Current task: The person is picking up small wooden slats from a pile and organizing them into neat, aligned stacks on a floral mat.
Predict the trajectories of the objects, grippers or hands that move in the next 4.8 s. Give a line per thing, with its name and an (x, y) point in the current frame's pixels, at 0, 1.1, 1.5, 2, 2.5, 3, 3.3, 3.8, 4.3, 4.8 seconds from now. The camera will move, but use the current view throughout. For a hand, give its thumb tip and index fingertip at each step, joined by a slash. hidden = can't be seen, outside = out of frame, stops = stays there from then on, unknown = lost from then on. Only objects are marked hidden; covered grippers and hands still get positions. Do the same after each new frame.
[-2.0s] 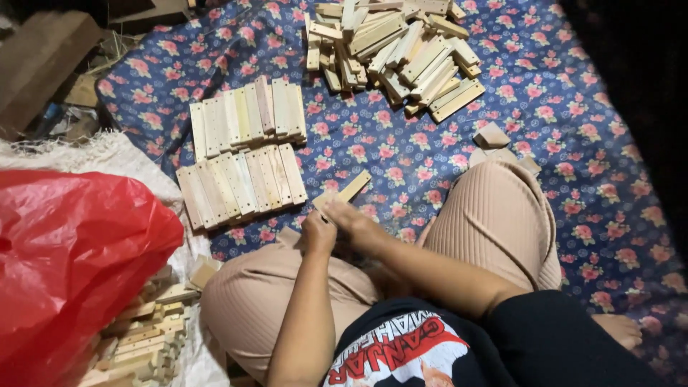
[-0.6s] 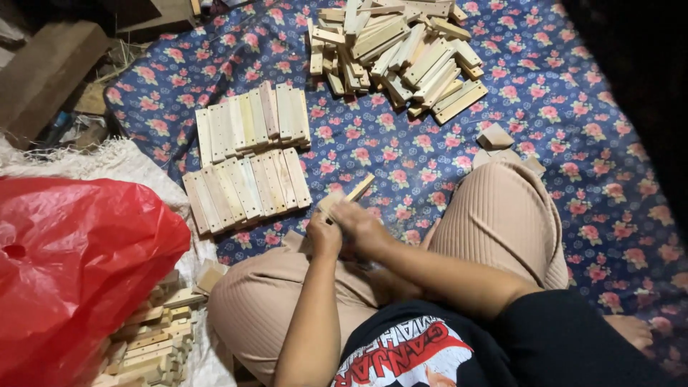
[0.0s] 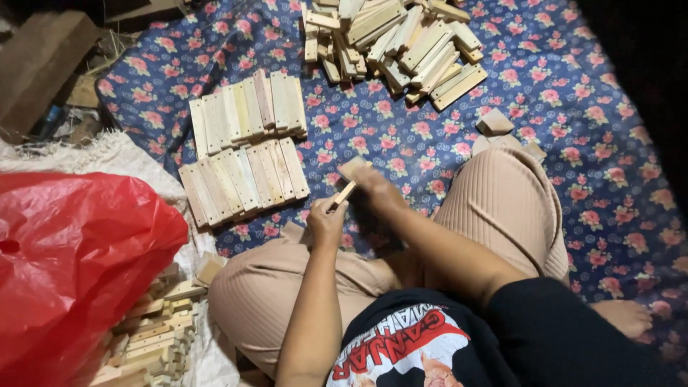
small piece of sandpaper: (354, 169) (342, 178) (368, 158) (343, 186) (362, 169) (367, 165) (352, 174) (363, 162) stops
left hand: (345, 206)/(337, 196) (344, 201)/(340, 195) (351, 205)/(344, 192) (334, 197)/(330, 187) (329, 197)/(330, 188) (331, 199)/(332, 189) (331, 200)/(332, 190) (331, 199)/(333, 189) (332, 199)/(334, 189) (331, 191)/(333, 192)
right hand: (362, 190)/(356, 173) (348, 206)/(343, 183) (377, 171)/(369, 161) (351, 217)/(346, 194) (364, 197)/(364, 174) (371, 188)/(368, 169) (358, 190)/(355, 179) (370, 182)/(367, 160) (373, 181)/(371, 164) (378, 180)/(368, 159)

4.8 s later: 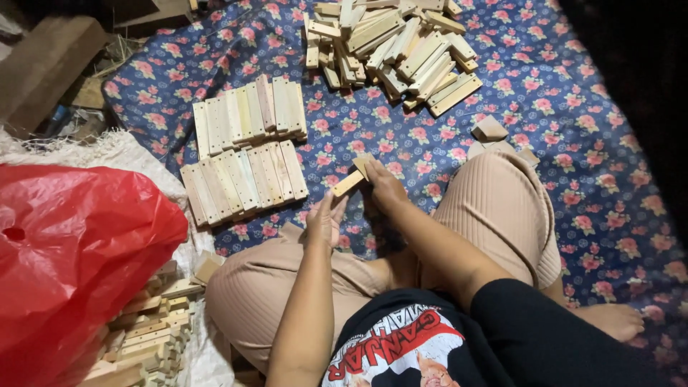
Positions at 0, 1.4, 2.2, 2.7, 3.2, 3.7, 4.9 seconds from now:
small piece of sandpaper: (363, 163) (333, 192) (332, 191) (371, 146) (281, 190) (260, 195) (420, 80)
tan wooden slat with holes: (349, 183) (349, 187) (352, 183) (338, 184) (273, 168) (252, 176) hidden
pale wooden slat with holes: (392, 81) (392, 81) (392, 81) (392, 81) (392, 81) (392, 81) (396, 48)
left hand: (329, 193)/(331, 194) (334, 207)/(335, 207) (335, 211)/(338, 207) (331, 198)/(332, 202) (273, 195)/(276, 194) (268, 203)/(266, 209) (398, 80)/(393, 81)
right hand: (375, 183)/(365, 162) (344, 224)/(336, 199) (348, 217)/(333, 197) (382, 158)/(373, 142) (270, 176)/(280, 170) (250, 183)/(256, 177) (421, 81)/(432, 71)

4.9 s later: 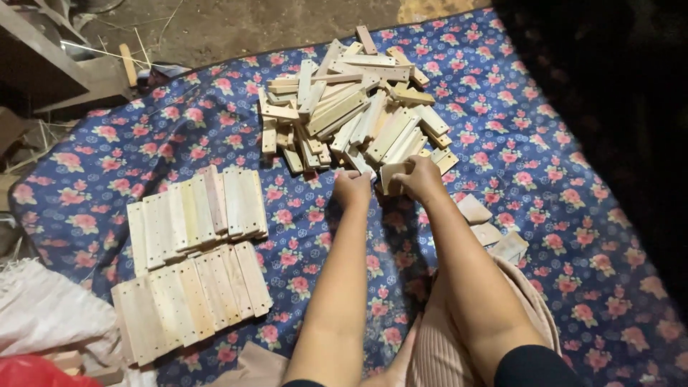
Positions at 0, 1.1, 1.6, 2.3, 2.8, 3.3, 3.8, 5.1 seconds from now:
small piece of sandpaper: (391, 177) (326, 307) (342, 298) (330, 297) (337, 288) (333, 290) (309, 333) (340, 289)
pale wooden slat with holes: (360, 164) (310, 385) (310, 377) (310, 373) (310, 383) (308, 380) (317, 374) outside
left hand: (368, 173)/(362, 174) (313, 352)/(296, 331) (318, 344)/(301, 330) (314, 343)/(298, 328) (318, 348)/(301, 332) (319, 344)/(301, 329) (306, 344)/(305, 344) (315, 343)/(307, 334)
right hand: (393, 179)/(404, 166) (331, 336)/(325, 312) (346, 315)/(333, 297) (343, 324)/(334, 308) (344, 305)/(331, 289) (347, 308)/(329, 293) (321, 360)/(304, 342) (342, 311)/(335, 289)

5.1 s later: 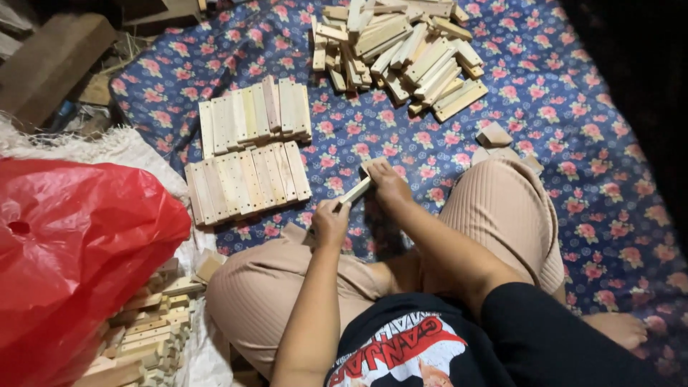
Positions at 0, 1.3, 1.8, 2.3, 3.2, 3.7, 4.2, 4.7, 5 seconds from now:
small piece of sandpaper: (372, 167) (354, 180) (339, 191) (366, 169) (371, 169) (364, 174) (330, 188) stops
left hand: (349, 205)/(342, 199) (348, 204)/(342, 200) (336, 202)/(337, 205) (348, 203)/(340, 187) (335, 192)/(334, 182) (331, 193)/(331, 184) stops
right hand: (372, 184)/(368, 166) (359, 207)/(349, 183) (344, 215)/(336, 196) (379, 186)/(361, 171) (371, 193)/(365, 168) (369, 196)/(363, 178) (347, 210)/(326, 191) (344, 192)/(340, 185) (348, 210)/(331, 191)

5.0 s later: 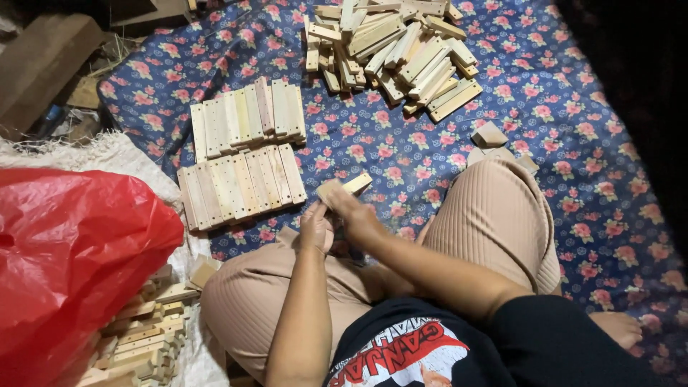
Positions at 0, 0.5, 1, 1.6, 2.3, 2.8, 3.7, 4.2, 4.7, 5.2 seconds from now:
small piece of sandpaper: (330, 192) (328, 194) (351, 174) (360, 161) (350, 170) (330, 195) (327, 198) (364, 173) (344, 192) (335, 192)
left hand: (326, 198)/(325, 190) (327, 199)/(326, 192) (325, 200)/(324, 192) (341, 198)/(338, 197) (341, 204)/(335, 197) (333, 211)/(335, 206) (329, 218)/(332, 212) (339, 206)/(333, 197) (336, 203)/(330, 197) (332, 200)/(323, 198)
right hand: (345, 213)/(327, 195) (343, 222)/(332, 199) (357, 201)/(352, 181) (372, 181)/(362, 161) (354, 182)/(344, 180) (338, 225)/(330, 201) (346, 226)/(326, 204) (368, 203)/(361, 181) (348, 232)/(344, 199) (345, 232)/(337, 199)

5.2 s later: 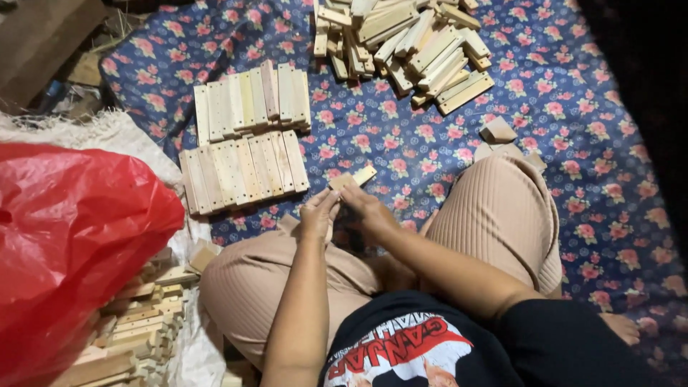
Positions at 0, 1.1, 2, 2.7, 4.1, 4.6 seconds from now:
small piece of sandpaper: (342, 184) (279, 193) (283, 177) (458, 65) (371, 160) (355, 173)
pale wooden slat with holes: (355, 182) (266, 169) (266, 163) hidden hidden hidden
yellowish wooden slat with holes: hidden hidden hidden (425, 87) (355, 178) (360, 178)
left hand: (338, 192)/(329, 189) (273, 196)/(266, 197) (272, 191)/(261, 200) (427, 101)/(420, 82) (350, 196)/(338, 183) (351, 198)/(340, 187)
right hand: (350, 225)/(343, 191) (273, 178)/(275, 176) (280, 157)/(288, 155) (458, 71)/(464, 61) (374, 178)/(367, 159) (356, 193)/(353, 172)

